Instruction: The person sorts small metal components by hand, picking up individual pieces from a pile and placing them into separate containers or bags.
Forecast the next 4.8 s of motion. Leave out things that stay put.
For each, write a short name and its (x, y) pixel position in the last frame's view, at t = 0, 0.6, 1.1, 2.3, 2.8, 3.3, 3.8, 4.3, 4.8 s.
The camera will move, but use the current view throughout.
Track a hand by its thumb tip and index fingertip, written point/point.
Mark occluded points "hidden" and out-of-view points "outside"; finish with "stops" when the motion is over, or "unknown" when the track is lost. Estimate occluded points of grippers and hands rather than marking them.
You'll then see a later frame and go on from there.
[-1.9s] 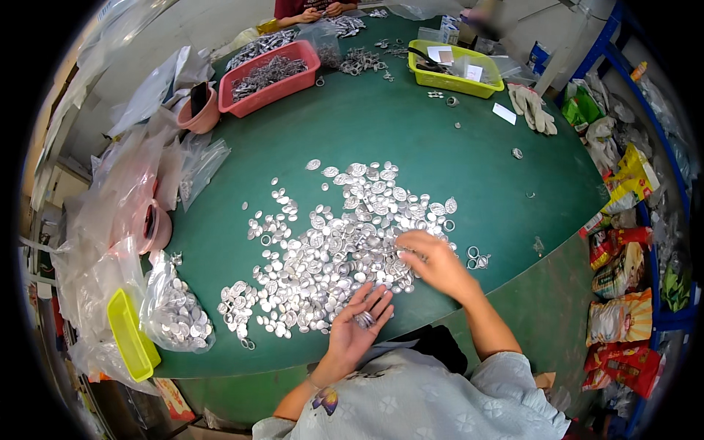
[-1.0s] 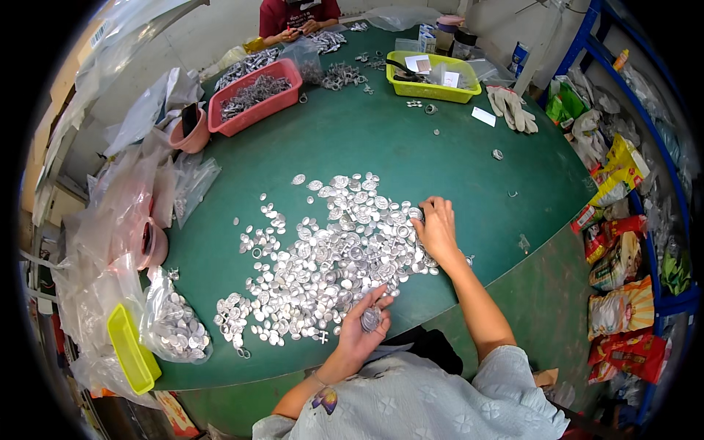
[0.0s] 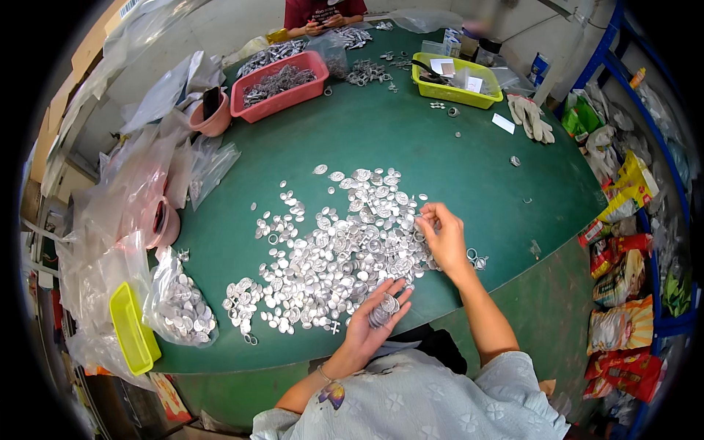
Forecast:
handful of round silver medallions: (384, 310) (380, 318) (375, 318) (354, 309) (358, 313) (360, 312) (345, 304) (350, 310) (348, 304)
left hand: (382, 295)/(393, 281) (378, 299)/(390, 285) (373, 301)/(387, 288) (343, 290)/(352, 276) (353, 299)/(357, 282) (358, 301)/(362, 284) (329, 293)/(336, 278) (338, 297)/(346, 276) (333, 291)/(342, 273)
right hand: (418, 221)/(424, 215) (366, 267)/(355, 246) (361, 248)/(356, 231) (357, 244)/(353, 236) (362, 242)/(358, 230) (350, 251)/(351, 238) (340, 239)/(333, 230) (351, 233)/(349, 219) (329, 238)/(324, 226)

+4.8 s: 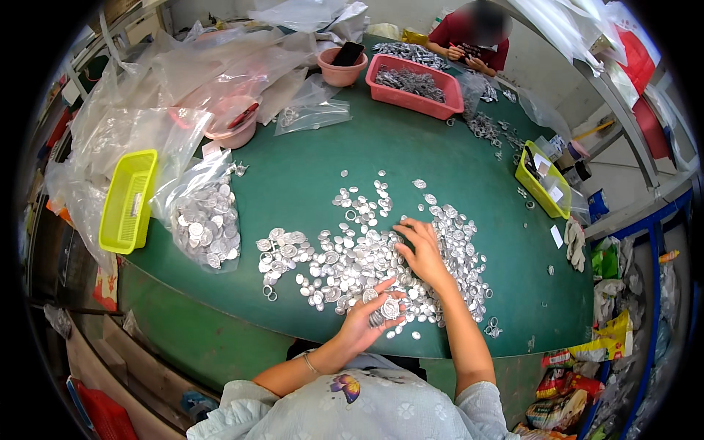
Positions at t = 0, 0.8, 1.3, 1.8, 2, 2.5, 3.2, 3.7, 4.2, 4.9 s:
handful of round silver medallions: (385, 310) (375, 307) (377, 314) (373, 317) (373, 316) (369, 330) (366, 337) (358, 322) (363, 321) (350, 297)
left hand: (382, 293)/(392, 281) (371, 288)/(386, 275) (375, 294)/(385, 287) (372, 296)/(381, 293) (370, 294)/(382, 288) (375, 317)/(385, 312) (372, 318)/(389, 309) (352, 302)/(366, 295) (359, 301)/(374, 296) (337, 282)/(353, 270)
right hand: (398, 246)/(400, 233) (393, 264)/(399, 260) (379, 267)/(389, 256) (385, 262)/(391, 258) (401, 254)/(400, 256) (355, 291)/(349, 271) (373, 258)/(371, 243) (376, 269)/(375, 266) (386, 277)/(393, 273) (363, 298)/(359, 280)

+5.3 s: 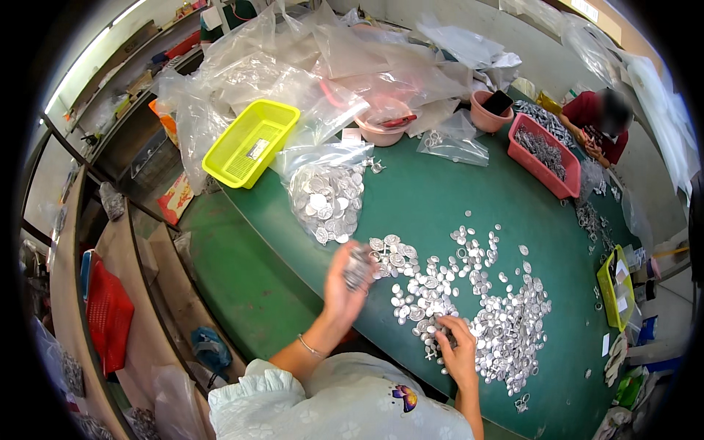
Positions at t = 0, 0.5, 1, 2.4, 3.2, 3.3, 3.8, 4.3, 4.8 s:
handful of round silver medallions: (356, 268) (313, 183) hidden hidden hidden hidden hidden hidden hidden
left hand: (344, 250)/(354, 245) (318, 181)/(312, 168) (326, 205)/(328, 186) (378, 306)/(391, 299) (374, 299)/(388, 307) (375, 301)/(389, 309) (375, 296)/(392, 301) (367, 292)/(385, 289) (371, 299)/(388, 293)
right hand: (439, 334)/(440, 322) (435, 337)/(436, 327) (415, 322)/(423, 303) (398, 282)/(398, 273) (397, 245)/(401, 233) (397, 245)/(402, 235) (389, 280)/(390, 266) (385, 286)/(384, 274) (393, 251)/(397, 243)

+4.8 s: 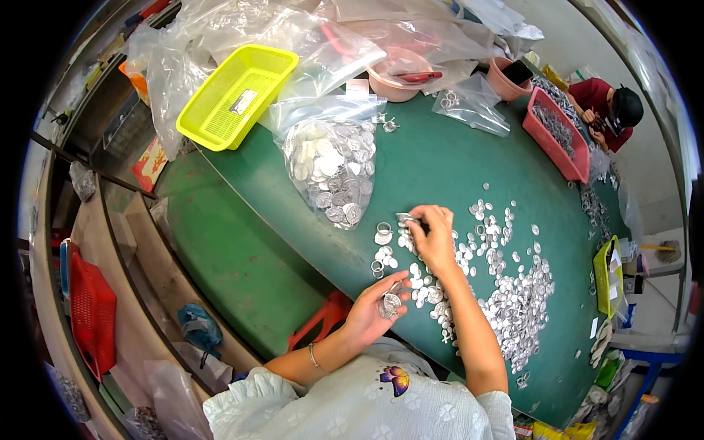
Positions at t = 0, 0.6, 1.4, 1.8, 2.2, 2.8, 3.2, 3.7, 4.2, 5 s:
handful of round silver medallions: (389, 302) (387, 312) (408, 323) (426, 340) (431, 345) (440, 344) (439, 348) (438, 350) (447, 351) (440, 355)
left hand: (388, 281)/(405, 273) (388, 287)/(404, 286) (414, 303)/(426, 308) (442, 324)/(449, 326) (442, 337)/(454, 324) (457, 329)/(466, 331) (453, 332)/(462, 334) (452, 334)/(462, 336) (461, 335)/(468, 339) (461, 340)/(465, 345)
right hand: (409, 225)/(415, 216) (396, 239)/(395, 231) (492, 332)/(514, 324) (461, 326)/(489, 315) (496, 306)/(506, 302) (518, 335)/(530, 330) (504, 306)/(510, 307) (487, 331)/(498, 327) (488, 338)/(494, 332) (516, 325)/(512, 322)

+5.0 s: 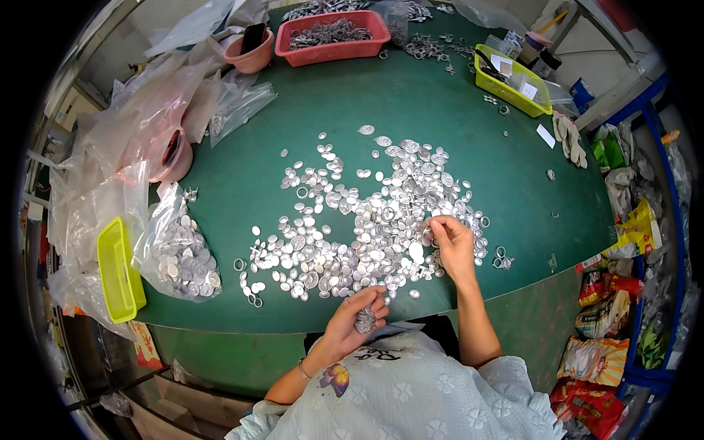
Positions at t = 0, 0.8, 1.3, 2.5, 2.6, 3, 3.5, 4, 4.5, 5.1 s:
right hand: (431, 223)/(426, 225) (415, 239)/(418, 231) (407, 249)/(405, 236) (402, 252)/(402, 230) (401, 252)/(401, 230) (402, 252)/(408, 238) (399, 235)/(402, 227) (411, 227)/(413, 211) (419, 222)/(422, 206) (394, 238)/(399, 226)

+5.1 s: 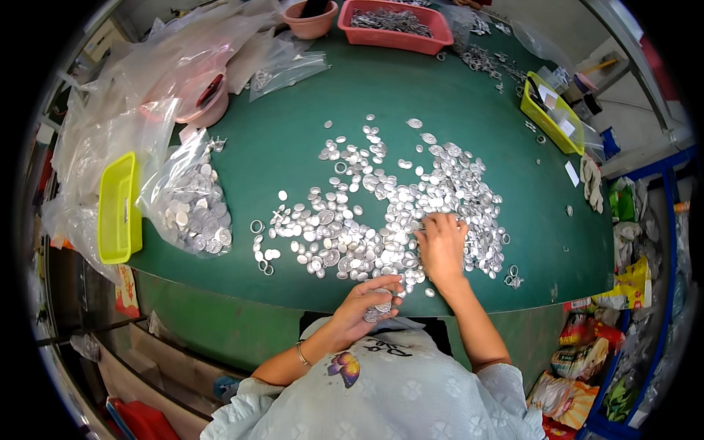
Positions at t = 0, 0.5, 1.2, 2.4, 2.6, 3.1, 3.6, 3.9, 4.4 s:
left hand: (390, 296)/(400, 279) (386, 294)/(397, 277) (386, 295)/(398, 277) (383, 288)/(392, 285) (384, 289)/(394, 285) (383, 289)/(393, 285) (385, 278)/(399, 267) (389, 290)/(405, 278) (386, 286)/(399, 301)
right hand: (419, 235)/(427, 224) (430, 236)/(436, 217) (438, 232)/(444, 221) (441, 223)/(442, 208) (428, 229)/(431, 209) (422, 229)/(429, 214) (422, 253)/(423, 236) stops

